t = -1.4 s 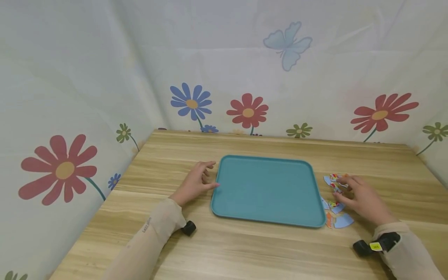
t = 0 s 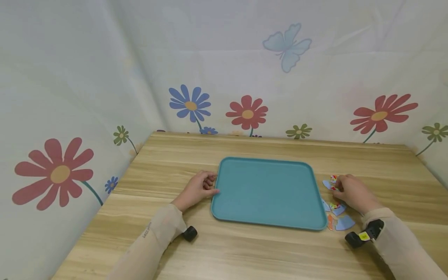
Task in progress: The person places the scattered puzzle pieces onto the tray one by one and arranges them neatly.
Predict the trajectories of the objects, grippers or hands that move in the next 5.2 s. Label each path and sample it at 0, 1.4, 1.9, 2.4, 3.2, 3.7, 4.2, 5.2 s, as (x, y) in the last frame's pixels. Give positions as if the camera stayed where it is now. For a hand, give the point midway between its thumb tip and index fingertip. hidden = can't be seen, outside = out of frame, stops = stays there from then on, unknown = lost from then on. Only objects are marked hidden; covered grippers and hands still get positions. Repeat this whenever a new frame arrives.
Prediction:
long blue puzzle piece with red pattern: (330, 185) (308, 168) (284, 169) (265, 173) (247, 175) (247, 177) (251, 177) (251, 177)
right hand: (327, 190) (305, 171) (282, 171) (262, 176) (247, 176) (246, 176) (250, 173) (280, 174)

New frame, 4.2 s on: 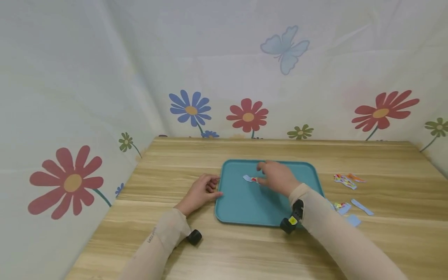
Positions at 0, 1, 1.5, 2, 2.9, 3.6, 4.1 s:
right hand: (253, 175) (283, 175) (303, 183) (318, 192) (327, 216) (328, 217) (331, 220)

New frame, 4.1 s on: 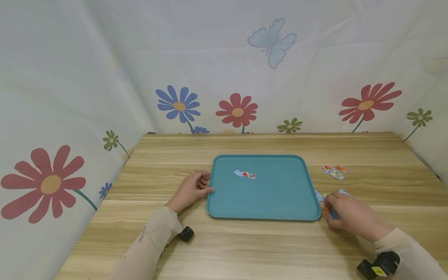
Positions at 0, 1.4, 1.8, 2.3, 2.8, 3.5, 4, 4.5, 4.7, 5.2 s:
small orange puzzle piece: (326, 211) (309, 182) (293, 176) (277, 174) (267, 174) (261, 177) stops
right hand: (320, 211) (302, 184) (288, 178) (272, 174) (261, 174) (256, 177) (255, 177) (256, 174) (257, 172) (265, 173)

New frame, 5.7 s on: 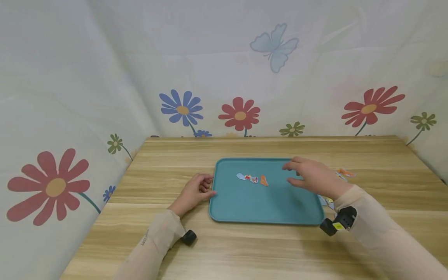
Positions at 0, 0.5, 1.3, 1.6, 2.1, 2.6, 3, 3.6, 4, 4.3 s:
right hand: (279, 175) (294, 179) (314, 189) (319, 193) (324, 202) (324, 203) (323, 203) (324, 203) (325, 202) (322, 198)

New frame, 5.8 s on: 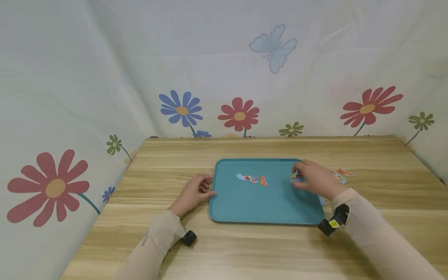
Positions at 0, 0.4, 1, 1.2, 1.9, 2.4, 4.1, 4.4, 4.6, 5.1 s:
blue puzzle piece with yellow pattern: (296, 177) (286, 177) (277, 178) (274, 180) stops
right hand: (287, 178) (278, 177) (269, 179) (268, 179) (266, 182) (268, 180) (310, 184) (313, 186) (314, 189) (314, 196)

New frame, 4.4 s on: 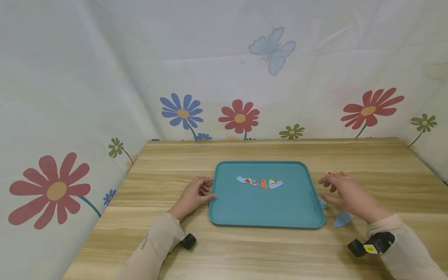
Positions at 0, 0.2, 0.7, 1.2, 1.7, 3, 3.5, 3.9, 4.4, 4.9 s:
small light blue puzzle piece: (323, 203) (323, 203) (323, 203) (323, 203) (323, 201) (324, 200) (325, 199) (325, 198) (328, 194) (325, 184)
right hand: (313, 189) (314, 192) (315, 198) (312, 200) (312, 199) (317, 200) (315, 200) (317, 199) (319, 195) (316, 186)

